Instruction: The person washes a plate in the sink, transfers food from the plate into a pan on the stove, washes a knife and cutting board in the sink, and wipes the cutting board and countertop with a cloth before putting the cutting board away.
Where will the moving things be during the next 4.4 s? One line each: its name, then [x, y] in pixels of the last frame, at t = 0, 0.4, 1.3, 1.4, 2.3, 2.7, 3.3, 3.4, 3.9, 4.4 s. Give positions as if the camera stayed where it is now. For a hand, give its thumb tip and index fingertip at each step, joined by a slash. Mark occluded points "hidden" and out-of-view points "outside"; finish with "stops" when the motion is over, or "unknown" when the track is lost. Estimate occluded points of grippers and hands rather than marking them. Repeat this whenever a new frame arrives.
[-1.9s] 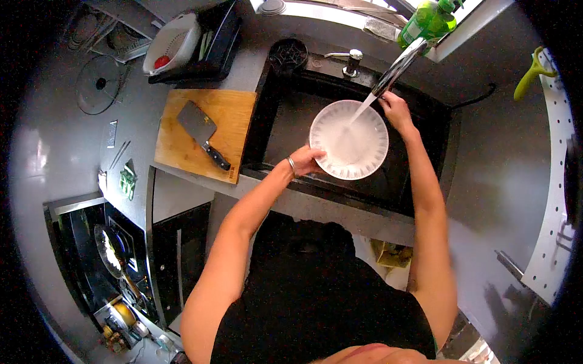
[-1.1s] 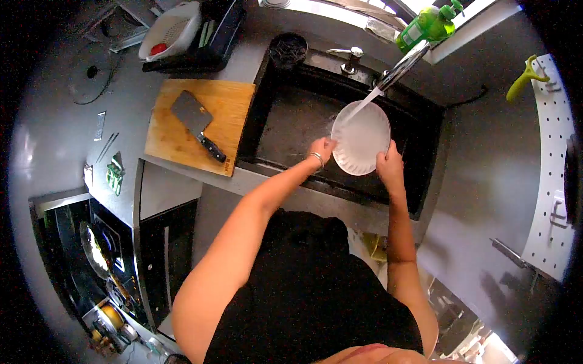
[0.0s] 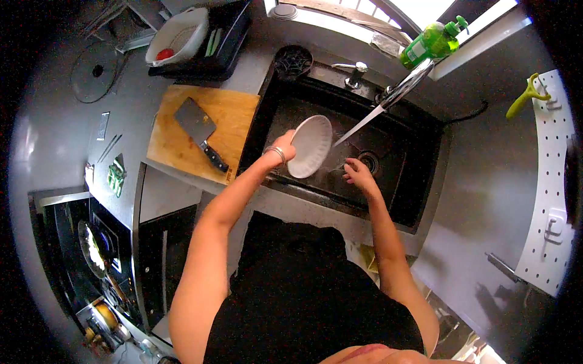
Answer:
white plate: [310, 147] [309, 134] [323, 139] [315, 139] [132, 209] [90, 242] [84, 258] [83, 251] [73, 233] [67, 252]
left hand: [291, 147]/[296, 130] [293, 136]/[286, 119] [297, 136]/[302, 134] [288, 138]/[296, 137] [193, 274]/[196, 270] [241, 310]/[247, 306] [229, 298]/[231, 293] [222, 299]/[223, 293] [215, 300]/[218, 298] [207, 302]/[209, 301]
right hand: [346, 164]/[346, 161] [368, 153]/[366, 154] [373, 98]/[371, 100] [363, 109]/[359, 110] [149, 192]/[147, 181] [92, 232]/[93, 226] [74, 251]/[79, 246] [75, 244]/[79, 239] [66, 227]/[68, 222] [66, 244]/[56, 243]

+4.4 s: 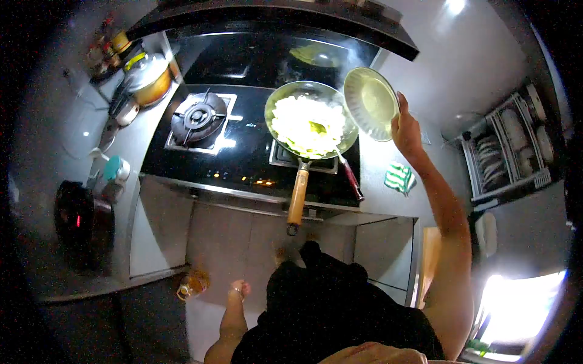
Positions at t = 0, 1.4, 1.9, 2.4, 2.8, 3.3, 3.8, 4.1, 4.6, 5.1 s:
white plate: [372, 104] [444, 179] stops
green and white striped cloth: [399, 178] [399, 178] [396, 177] [361, 113] [343, 112] [346, 169] [366, 176] [355, 164] [342, 202] [424, 238]
left hand: [242, 279]/[244, 282] [311, 256]/[309, 256] [294, 258]/[294, 258] [272, 287]/[276, 289] [296, 287]/[295, 289] [266, 281]/[267, 280] [254, 291]/[255, 291] [271, 299]/[270, 299] [275, 286]/[275, 286] [262, 278]/[263, 277]
right hand: [394, 120]/[402, 95] [444, 192]/[442, 192] [407, 172]/[413, 169] [366, 113]/[363, 111] [345, 111]/[342, 108] [349, 179]/[349, 176] [377, 170]/[376, 164] [361, 175]/[358, 167] [348, 208]/[342, 202] [425, 238]/[426, 229]

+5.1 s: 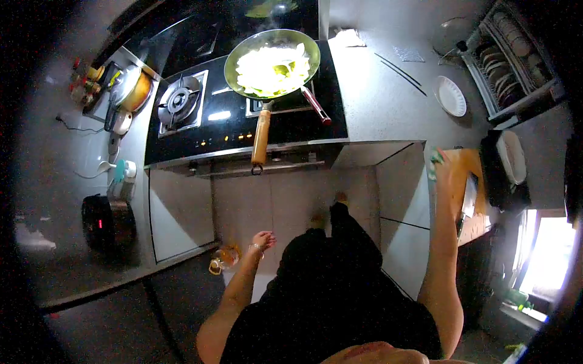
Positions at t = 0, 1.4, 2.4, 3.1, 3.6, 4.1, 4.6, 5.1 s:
cleaver with black handle: [468, 201] [468, 201] [468, 201] [468, 201] [468, 201] [474, 246] [468, 297] [468, 292]
green and white striped cloth: [435, 164] [454, 280] [459, 272] [454, 280] [457, 286] [454, 304] [446, 323] [463, 285]
left hand: [268, 232]/[271, 232] [464, 295]/[464, 292] [467, 279]/[473, 273] [475, 284]/[474, 283] [466, 239]/[470, 229] [471, 264]/[470, 257] [476, 296]/[469, 296] [476, 293]/[470, 293]
right hand: [435, 163]/[434, 151] [481, 297]/[485, 297] [477, 285]/[476, 283] [476, 293]/[476, 289] [476, 298]/[476, 291] [471, 312]/[472, 307] [462, 331]/[462, 328] [474, 296]/[474, 296]

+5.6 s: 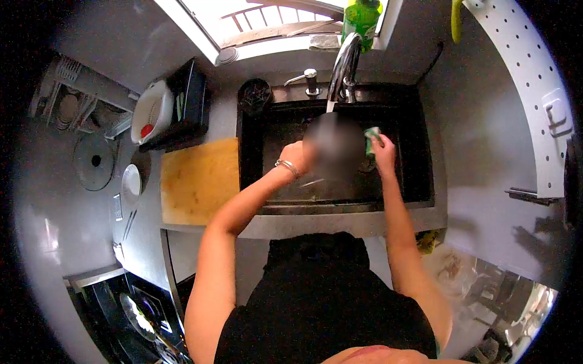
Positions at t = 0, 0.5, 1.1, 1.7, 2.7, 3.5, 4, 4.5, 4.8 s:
cleaver with black handle: [335, 144] [325, 146] [356, 133] [340, 154] [282, 188] [149, 212] stops
wooden cutting board: [200, 182] [200, 182] [200, 182] [200, 182] [200, 182] [200, 182] [203, 186] [220, 196] [287, 174]
green and white striped cloth: [372, 141] [380, 143] [389, 146] [316, 145] [323, 144] [250, 182] [250, 196] hidden hidden
left hand: [312, 157]/[312, 152] [300, 166]/[301, 156] [323, 149]/[323, 142] [303, 162]/[306, 159] [272, 203]/[274, 209] [150, 236]/[145, 230] [170, 214]/[165, 215] [171, 224]/[180, 224] [222, 186]/[232, 190]
right hand: [374, 137]/[377, 134] [351, 135]/[354, 136] [390, 132]/[400, 134] [314, 151]/[318, 147] [323, 145]/[326, 140] [244, 172]/[248, 165] [232, 173]/[243, 177] [267, 163]/[270, 174] [348, 159]/[345, 172]

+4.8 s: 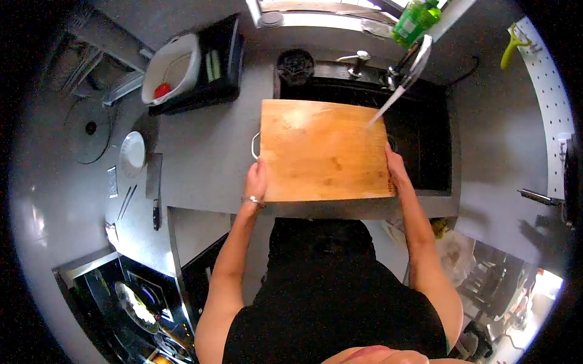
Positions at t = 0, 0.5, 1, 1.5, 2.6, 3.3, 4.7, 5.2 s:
wooden cutting board: [325, 151] [377, 141] [370, 135] [318, 135] [343, 149] [340, 152] [321, 134] [334, 133]
green and white striped cloth: hidden hidden hidden hidden [369, 134] [377, 128] hidden [383, 132]
left hand: [259, 159]/[266, 164] [315, 133]/[323, 149] [311, 123]/[322, 134] [292, 136]/[298, 135] [322, 166]/[327, 152] [307, 176]/[312, 158] [290, 130]/[288, 123] [308, 163]/[308, 146]
right hand: [387, 144]/[380, 155] [432, 144]/[429, 156] [425, 141]/[420, 148] [376, 130]/[367, 141] [368, 116]/[370, 112] [380, 125]/[380, 121] [375, 133]/[370, 132] [385, 128]/[383, 123]

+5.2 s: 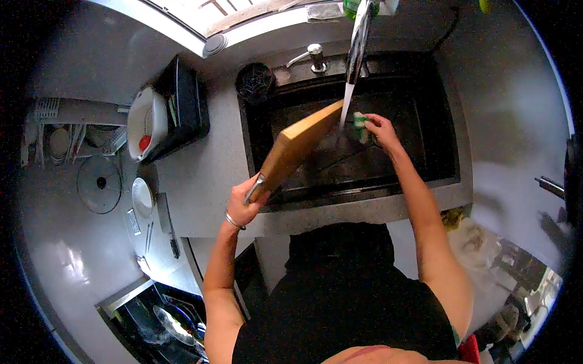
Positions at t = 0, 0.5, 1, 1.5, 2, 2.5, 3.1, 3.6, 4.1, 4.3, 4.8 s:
wooden cutting board: [296, 150] [298, 152] [318, 172] [364, 150] [339, 166] [275, 151] [273, 176] [228, 199] [228, 183] stops
green and white striped cloth: [363, 127] [338, 123] [383, 149] [435, 140] [407, 133] [333, 118] [334, 129] [363, 140] [347, 135] [344, 140] [337, 119]
left hand: [267, 194]/[264, 176] [271, 193]/[270, 170] [284, 199]/[310, 187] [316, 158]/[340, 151] [301, 192]/[323, 177] [244, 186]/[245, 172] [237, 215]/[241, 195] [191, 244]/[196, 227] [186, 210]/[187, 213] [173, 222]/[173, 222] [180, 246]/[177, 244]
right hand: [363, 123]/[361, 117] [343, 103]/[339, 98] [373, 137]/[370, 137] [430, 126]/[429, 125] [400, 122]/[396, 121] [330, 115]/[328, 108] [329, 131]/[328, 123] [362, 131]/[365, 125] [358, 121]/[363, 119] [351, 121]/[347, 122] [350, 98]/[359, 94]

